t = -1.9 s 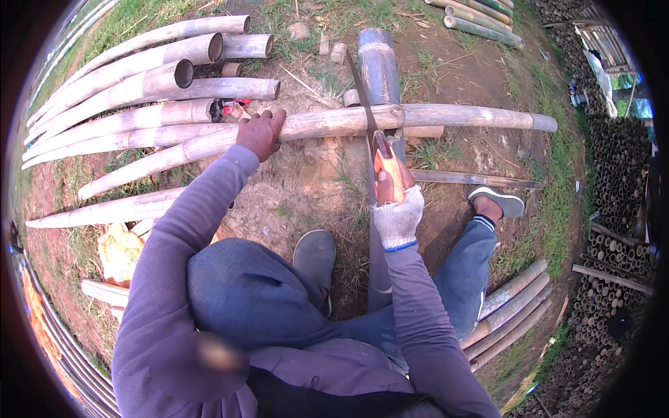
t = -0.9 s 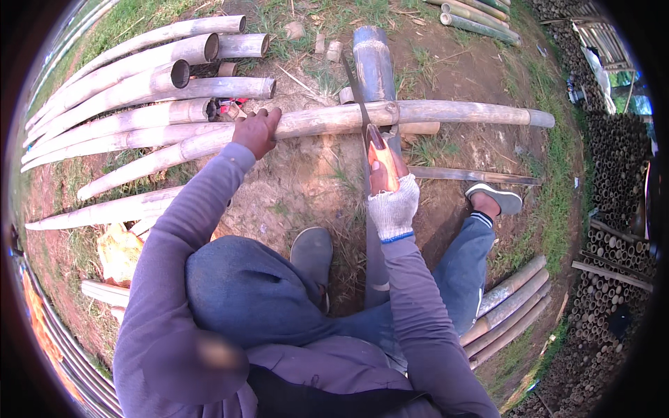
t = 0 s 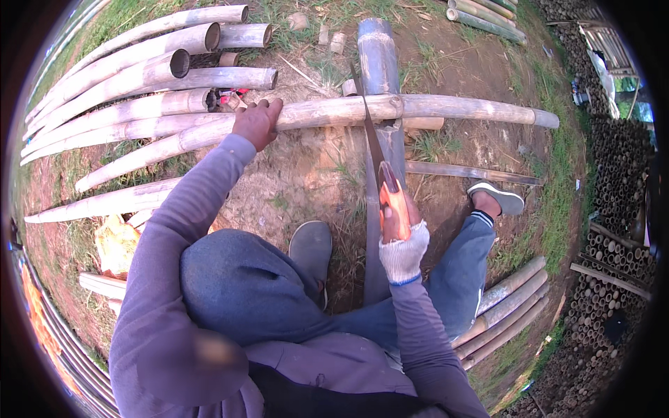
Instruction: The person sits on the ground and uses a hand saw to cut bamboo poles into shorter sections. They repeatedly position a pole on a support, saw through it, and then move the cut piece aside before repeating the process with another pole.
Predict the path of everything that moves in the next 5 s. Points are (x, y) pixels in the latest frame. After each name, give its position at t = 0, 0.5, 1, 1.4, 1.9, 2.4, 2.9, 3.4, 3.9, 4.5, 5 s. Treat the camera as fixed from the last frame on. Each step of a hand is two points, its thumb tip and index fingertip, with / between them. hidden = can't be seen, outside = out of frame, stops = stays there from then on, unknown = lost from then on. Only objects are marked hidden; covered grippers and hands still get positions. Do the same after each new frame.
hand saw with orange handle: (384, 170) (377, 144) (374, 119) (380, 142) (376, 138) (375, 122) (375, 135) (377, 120) (379, 111) (363, 162) (339, 183)
long bamboo pole: (303, 114) (303, 114) (331, 112) (335, 111) (332, 111) (336, 111) (334, 110) (334, 109) (334, 103) (258, 116) (322, 129)
short bamboo section: hidden hidden hidden hidden hidden hidden hidden hidden hidden (454, 111) (478, 122)
left hand: (271, 135)/(275, 109) (271, 135)/(274, 109) (323, 132)/(323, 106) (325, 130)/(325, 105) (322, 131)/(323, 104) (325, 131)/(326, 106) (323, 129)/(324, 102) (323, 128)/(323, 102) (322, 125)/(321, 98) (302, 134)/(306, 104) (364, 121)/(365, 85)
right hand: (388, 208)/(400, 189) (378, 183)/(396, 163) (370, 162)/(387, 158) (384, 186)/(394, 186) (377, 181)/(385, 186) (375, 162)/(386, 167) (374, 178)/(383, 181) (376, 167)/(386, 173) (376, 151)/(385, 159) (355, 205)/(365, 204) (340, 217)/(353, 209)

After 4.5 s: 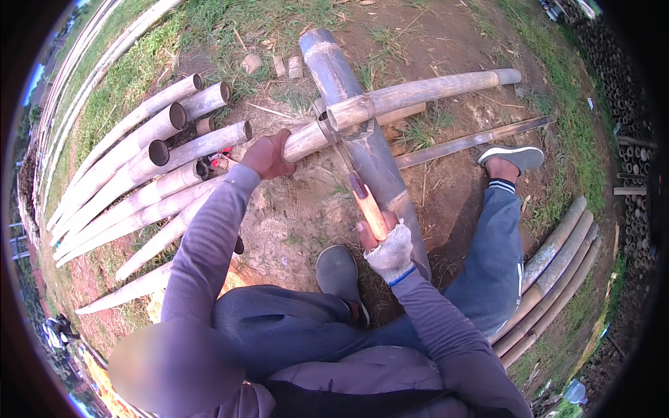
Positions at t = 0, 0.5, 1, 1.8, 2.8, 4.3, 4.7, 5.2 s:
hand saw with orange handle: (353, 180) (341, 204) (349, 200) stops
long bamboo pole: (246, 170) (303, 163) (303, 163) (254, 164) (215, 194) (341, 130) (293, 140) (320, 135)
short bamboo section: (423, 91) (454, 91) (532, 198) (550, 322) hidden hidden hidden hidden
left hand: (294, 170)/(288, 141) (344, 136)/(332, 101) (461, 251)/(436, 236) (243, 182)/(240, 166) (257, 181)/(246, 154) (329, 152)/(318, 122) (218, 138)/(206, 131) (217, 202)/(200, 182)
right hand: (358, 224)/(370, 220) (352, 238)/(365, 224) (502, 195)/(488, 186) (504, 355)/(517, 357) (501, 227)/(509, 210) (433, 153)/(444, 158) (469, 168)/(475, 163) (454, 179)/(455, 179)

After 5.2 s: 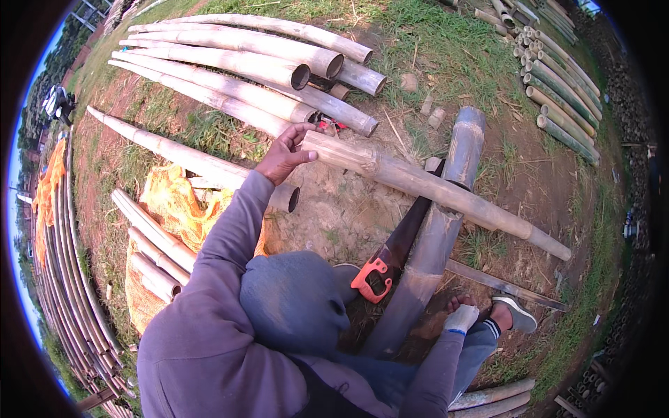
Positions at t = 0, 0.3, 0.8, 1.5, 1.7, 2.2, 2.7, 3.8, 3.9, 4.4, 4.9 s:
long bamboo pole: (429, 186) (448, 197) (457, 246) (590, 87) (474, 187) (504, 208) (501, 206) (524, 218) (524, 217) (524, 215) (520, 213)
flat bamboo measuring strip: (507, 287) (507, 287) (507, 287) (507, 287) (507, 287) (519, 295) (516, 295) (552, 227) stops
left hand: (317, 155)/(316, 128) (312, 171)/(319, 135) (292, 200)/(302, 193) (416, 137)/(435, 102) (329, 103)/(357, 41) (392, 206)/(402, 175) (426, 203)/(446, 170) (478, 211)/(490, 194) (481, 209)/(492, 192) (487, 207)/(495, 191) (487, 205)/(493, 192)
right hand: (468, 294)/(468, 294) (477, 283)/(471, 279) (481, 249)/(470, 235) (559, 243)/(591, 234) (519, 259)/(543, 239) (479, 265)/(486, 273) (464, 270)/(471, 275) (490, 207)/(489, 204) (492, 205)/(491, 202) stops

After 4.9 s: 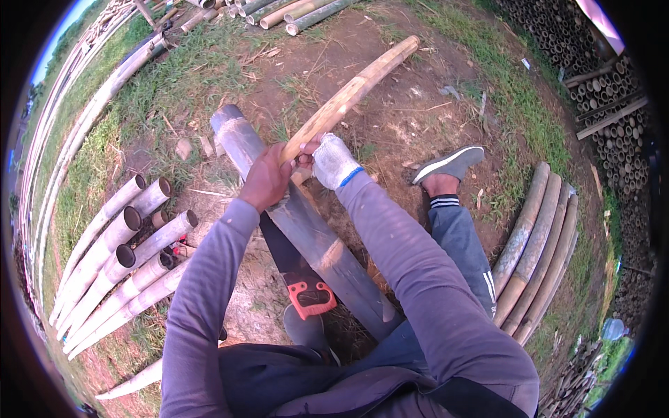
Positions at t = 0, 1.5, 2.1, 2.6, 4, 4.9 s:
hand saw with orange handle: (289, 259) (353, 315) (354, 249) (342, 238) (316, 227) (285, 239)
long bamboo pole: (322, 123) (279, 172) (283, 170) (282, 172) (270, 182) (254, 192)
flat bamboo measuring strip: (350, 91) (332, 119) (335, 113) (334, 114) (394, 201) (394, 201)
left hand: (290, 161)/(284, 145) (281, 165)/(271, 149) (280, 165)/(272, 153) (283, 168)/(274, 154) (246, 240)/(223, 215) (229, 231)/(216, 211)
right hand: (301, 144)/(301, 144) (416, 364)/(408, 347) (390, 288)/(395, 273) (375, 273)/(383, 263) (358, 263)/(361, 239) (337, 284)/(343, 262)

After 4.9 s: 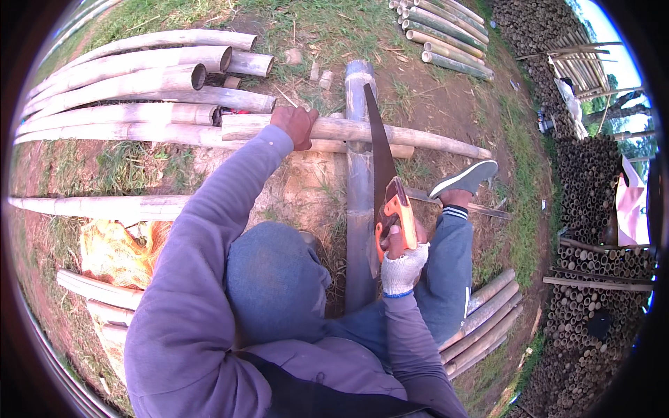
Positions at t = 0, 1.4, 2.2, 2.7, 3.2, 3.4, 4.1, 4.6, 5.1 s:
hand saw with orange handle: (386, 172) (381, 168) (380, 168) (381, 167) (377, 160) (376, 156) (381, 196) stops
right hand: (396, 226)/(403, 216) (398, 217)/(400, 211) (394, 212)/(396, 208) (393, 209)/(396, 208) (392, 201)/(394, 200) (392, 200)/(395, 201) (397, 237)/(397, 233) (397, 231)/(396, 229) (397, 237)/(395, 235)

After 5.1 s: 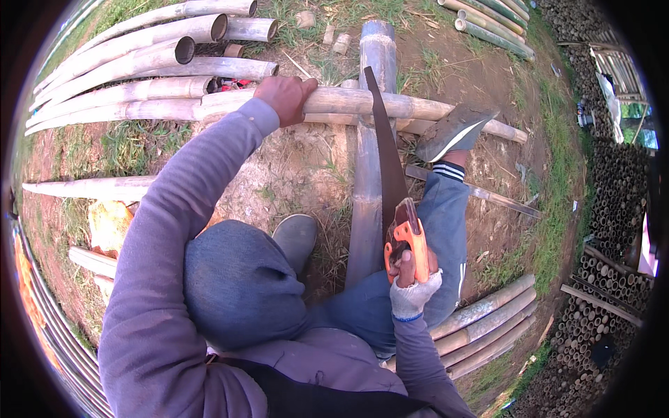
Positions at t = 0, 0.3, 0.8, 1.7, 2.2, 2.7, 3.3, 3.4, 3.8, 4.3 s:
hand saw with orange handle: (394, 186) (389, 145) (388, 153) (389, 111) (386, 110) (386, 112) (384, 151) (383, 188) (385, 155) (383, 147)
right hand: (407, 238)/(406, 234) (405, 206)/(406, 204) (402, 209)/(404, 207) (400, 156)/(404, 159) (400, 156)/(403, 159) (396, 163)/(403, 166) (397, 205)/(402, 203) (394, 236)/(399, 230) (393, 204)/(401, 203) (395, 196)/(401, 195)

